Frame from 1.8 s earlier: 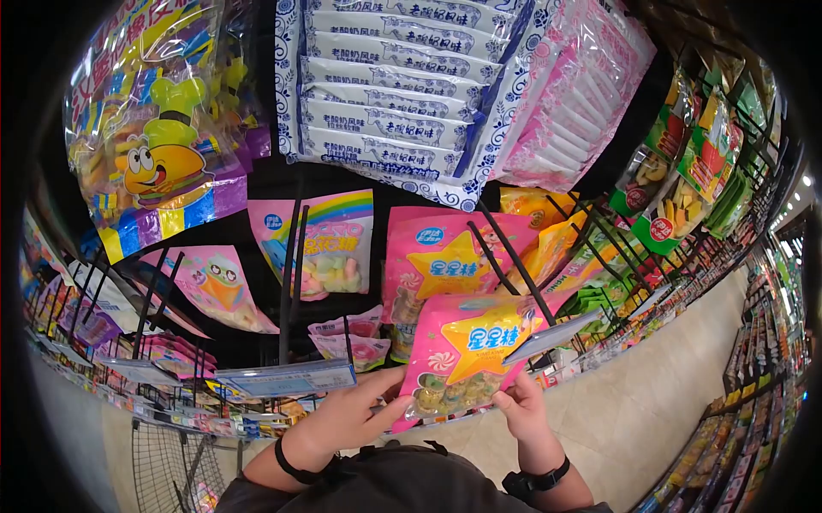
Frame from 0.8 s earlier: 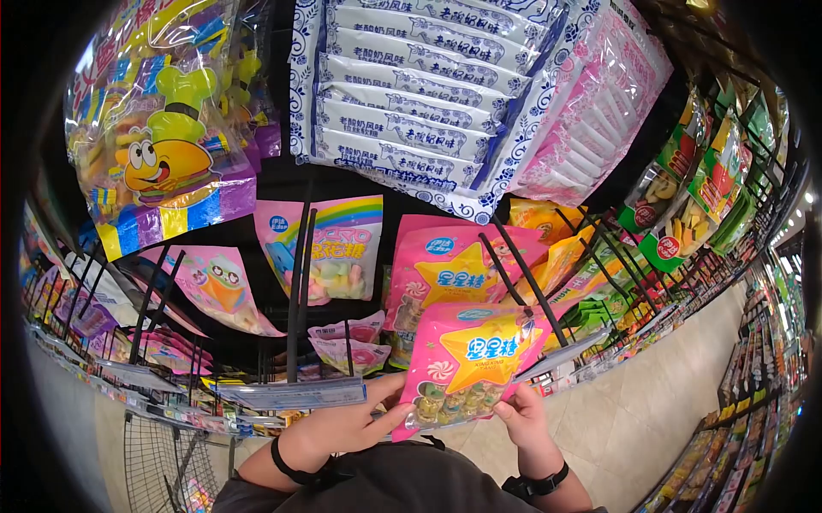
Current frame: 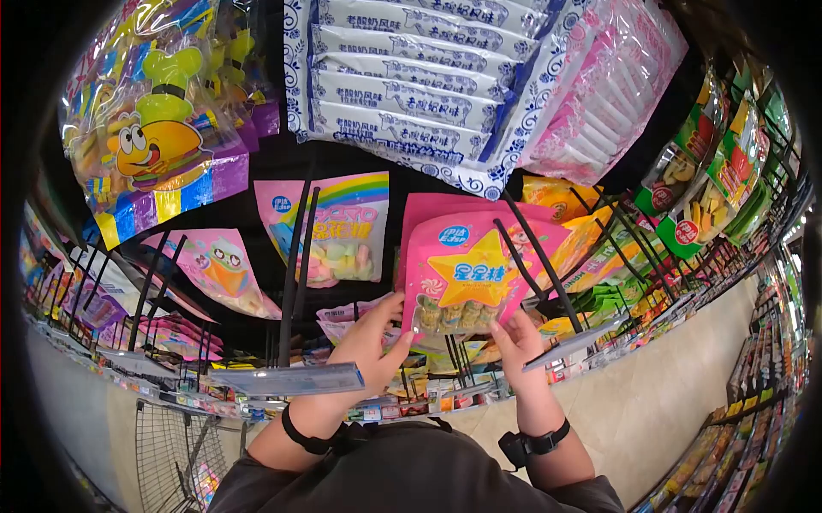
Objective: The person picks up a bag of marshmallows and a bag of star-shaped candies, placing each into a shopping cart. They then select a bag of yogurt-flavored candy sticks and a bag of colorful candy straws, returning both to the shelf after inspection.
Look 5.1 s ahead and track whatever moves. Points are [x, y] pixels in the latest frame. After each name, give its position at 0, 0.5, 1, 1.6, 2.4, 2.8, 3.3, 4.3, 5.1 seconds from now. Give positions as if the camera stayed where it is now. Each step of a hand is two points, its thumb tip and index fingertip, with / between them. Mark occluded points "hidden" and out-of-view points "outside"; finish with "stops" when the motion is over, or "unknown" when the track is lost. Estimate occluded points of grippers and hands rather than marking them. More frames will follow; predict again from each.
left hand: [411, 338]/[401, 297] [399, 359]/[395, 319] [398, 449]/[400, 420] outside unknown
right hand: [492, 328]/[495, 309] [528, 368]/[529, 351] [557, 442]/[557, 431] outside outside outside unknown

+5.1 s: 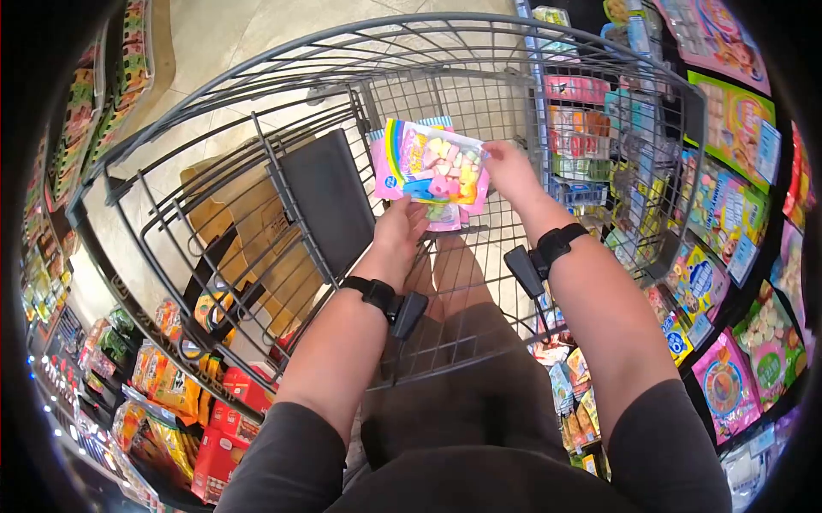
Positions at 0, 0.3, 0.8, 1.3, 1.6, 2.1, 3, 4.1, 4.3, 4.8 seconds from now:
pink rainbow marshmallow bag: [434, 164] [434, 161] [438, 173] [421, 214] [376, 477] outside outside outside outside outside
left hand: [407, 195]/[415, 199] [417, 188]/[423, 188] [435, 184]/[434, 178] [390, 267]/[385, 219] outside unknown
right hand: [485, 159]/[485, 148] [475, 147]/[474, 133] [472, 159]/[475, 163] [472, 249]/[460, 218] outside unknown

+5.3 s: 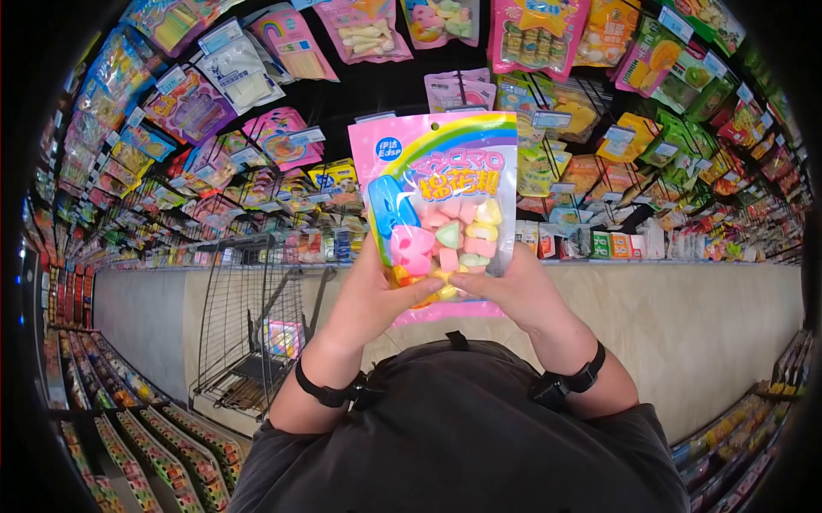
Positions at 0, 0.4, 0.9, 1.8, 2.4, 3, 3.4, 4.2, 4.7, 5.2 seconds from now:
pink rainbow marshmallow bag: [439, 215] [426, 216] [430, 218] [476, 214] [482, 203] [461, 160] [414, 128] [424, 104] [427, 77] [443, 59]
left hand: [440, 281]/[416, 220] [421, 274]/[400, 223] [424, 270]/[404, 225] [464, 296]/[458, 239] [454, 287]/[452, 231] [427, 222]/[431, 180] [375, 144]/[387, 128] [382, 121]/[393, 108] [375, 81]/[389, 77] [395, 59]/[403, 56]
right hand: [456, 279]/[452, 244] [443, 271]/[440, 245] [463, 267]/[450, 252] [507, 273]/[497, 254] [480, 256]/[481, 220] [449, 186]/[453, 170] [429, 141]/[422, 134] [425, 116]/[421, 112] [446, 86]/[438, 86] [468, 61]/[462, 57]

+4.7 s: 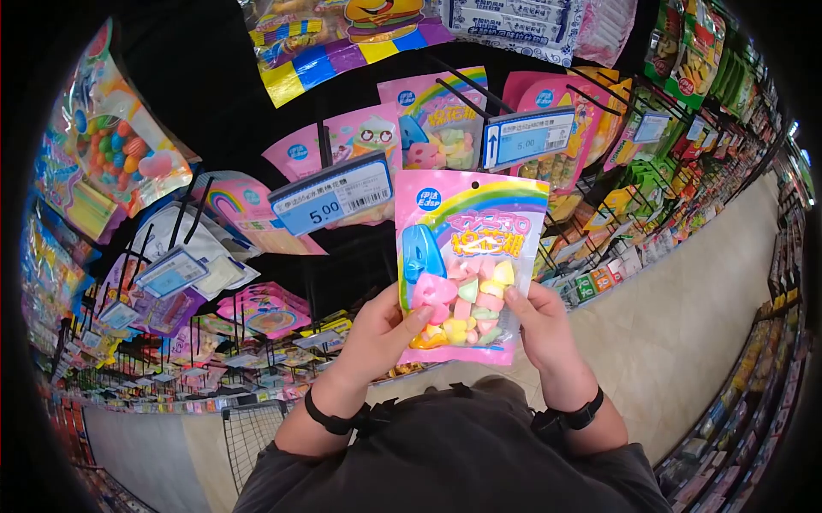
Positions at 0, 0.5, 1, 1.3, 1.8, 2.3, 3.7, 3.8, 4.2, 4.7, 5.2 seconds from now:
pink rainbow marshmallow bag: [466, 265] [477, 233] [471, 208] [463, 187] [453, 175] [456, 167] [452, 139] stops
left hand: [430, 310]/[434, 289] [441, 267]/[443, 254] [445, 235]/[445, 225] [445, 205]/[446, 194] [425, 212]/[404, 199] [441, 212]/[421, 183] [430, 303]/[429, 280] [408, 348]/[408, 330] [338, 505]/[328, 498] outside outside
right hand: [508, 293]/[491, 284] [520, 247]/[506, 236] [525, 220]/[509, 213] [516, 198]/[500, 189] [539, 193]/[530, 178] [530, 206]/[512, 168] [533, 236]/[514, 236] [517, 253]/[498, 255] [406, 396]/[393, 399] outside outside

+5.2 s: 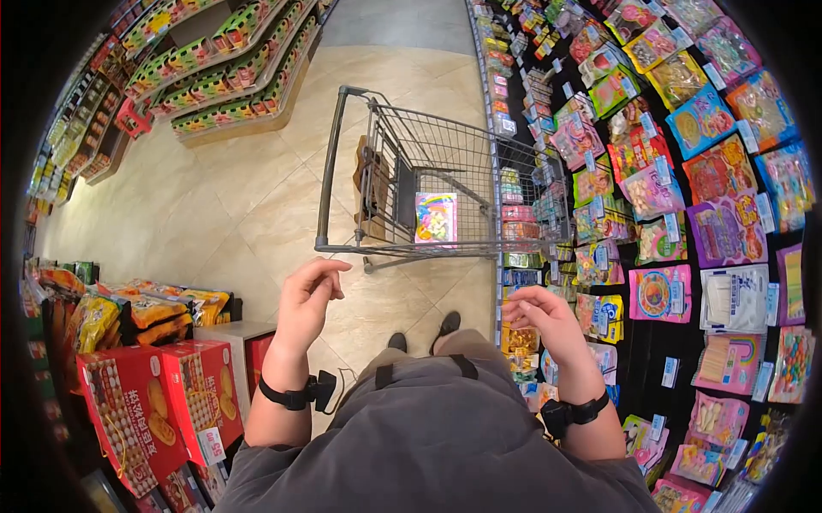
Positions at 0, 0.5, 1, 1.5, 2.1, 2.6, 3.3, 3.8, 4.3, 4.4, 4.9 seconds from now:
pink rainbow marshmallow bag: [437, 218] [437, 218] [437, 218] [435, 217] [441, 220] [449, 200] [467, 132] [447, 142] [551, 242] [583, 278] [634, 451]
left hand: [333, 283]/[347, 272] [384, 194]/[398, 192] [436, 175]/[445, 177] [430, 220]/[416, 219] [447, 221]/[441, 224] [454, 199]/[447, 201] [482, 146]/[471, 129] [446, 158]/[434, 132] [542, 277]/[549, 229] [572, 314]/[583, 267] [622, 475]/[644, 452]
right hand: [523, 303]/[511, 299] [520, 202]/[511, 202] [484, 190]/[477, 192] [458, 222]/[457, 226] [452, 229]/[459, 232] [464, 201]/[463, 212] [489, 148]/[469, 148] [467, 168]/[450, 155] [549, 282]/[553, 253] [583, 318]/[585, 289] [623, 476]/[629, 461]

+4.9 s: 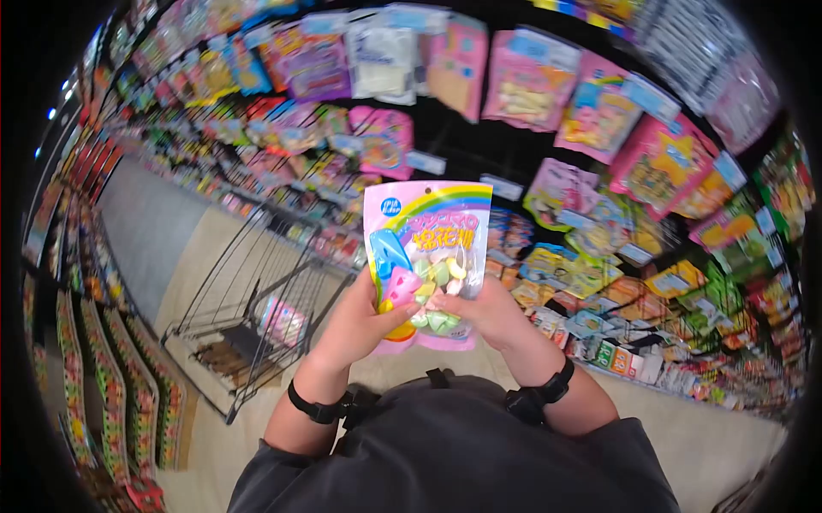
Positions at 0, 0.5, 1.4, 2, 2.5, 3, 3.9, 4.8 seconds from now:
pink rainbow marshmallow bag: [426, 265] [552, 272] [606, 168] [607, 152] [608, 158] [605, 156] [597, 132] [598, 118]
left hand: [420, 306]/[409, 260] [545, 304]/[548, 264] [583, 143]/[588, 134] [574, 127]/[578, 119] [577, 127]/[581, 119] [573, 128]/[577, 118] [569, 109]/[567, 103] [554, 151]/[560, 134]
right hand: [440, 298]/[432, 279] [590, 297]/[579, 288] [635, 198]/[628, 193] [630, 176]/[623, 170] [628, 184]/[625, 180] [624, 185]/[622, 176] [620, 149]/[617, 152] [639, 244]/[635, 237]

